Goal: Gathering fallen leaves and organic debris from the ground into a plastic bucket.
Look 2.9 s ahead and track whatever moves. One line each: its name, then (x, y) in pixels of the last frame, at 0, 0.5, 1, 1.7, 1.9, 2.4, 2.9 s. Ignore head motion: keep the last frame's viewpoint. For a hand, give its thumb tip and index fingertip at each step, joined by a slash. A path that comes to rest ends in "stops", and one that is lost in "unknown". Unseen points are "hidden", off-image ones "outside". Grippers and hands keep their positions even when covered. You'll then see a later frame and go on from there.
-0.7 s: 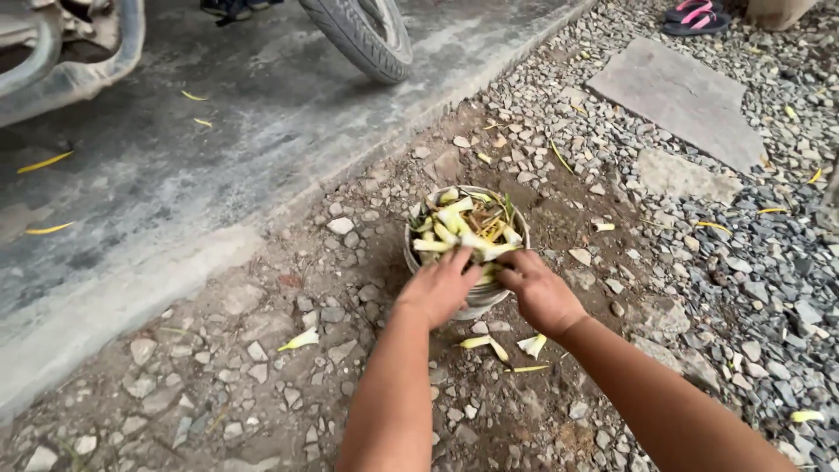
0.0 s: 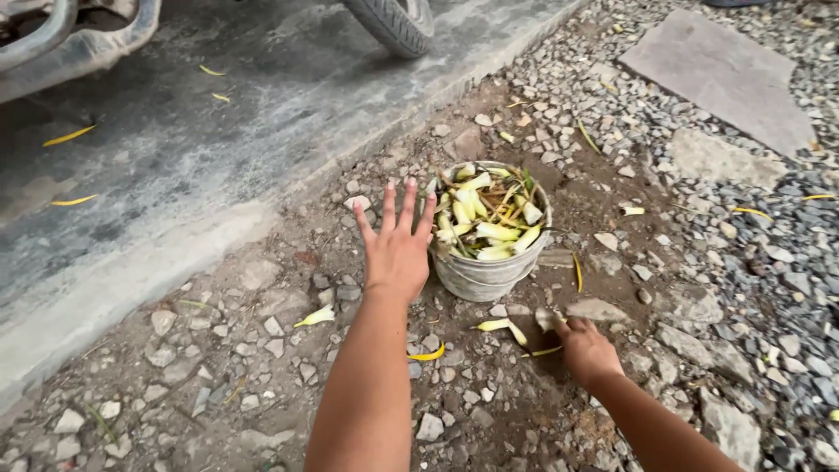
white trumpet flower with yellow-green stem: (316, 316) (316, 316) (316, 316) (316, 316) (316, 316) (319, 311) (335, 205)
pale yellow flower bud: (492, 325) (492, 325) (465, 324) (375, 351) (352, 299) hidden hidden
curved yellow leaf: (427, 354) (427, 354) (427, 354) (392, 348) (376, 292) (437, 183) (437, 183)
left hand: (426, 234)/(431, 195) (387, 259)/(407, 208) (353, 269)/(373, 219) (272, 274)/(288, 234) (257, 287)/(281, 246) (292, 321)/(299, 321) (326, 225)/(319, 215)
right hand: (577, 343)/(555, 315) (532, 344)/(527, 344) (498, 336)/(478, 319) (423, 349)/(403, 343) (406, 296)/(390, 294) (446, 224)/(457, 188) (563, 297)/(563, 282)

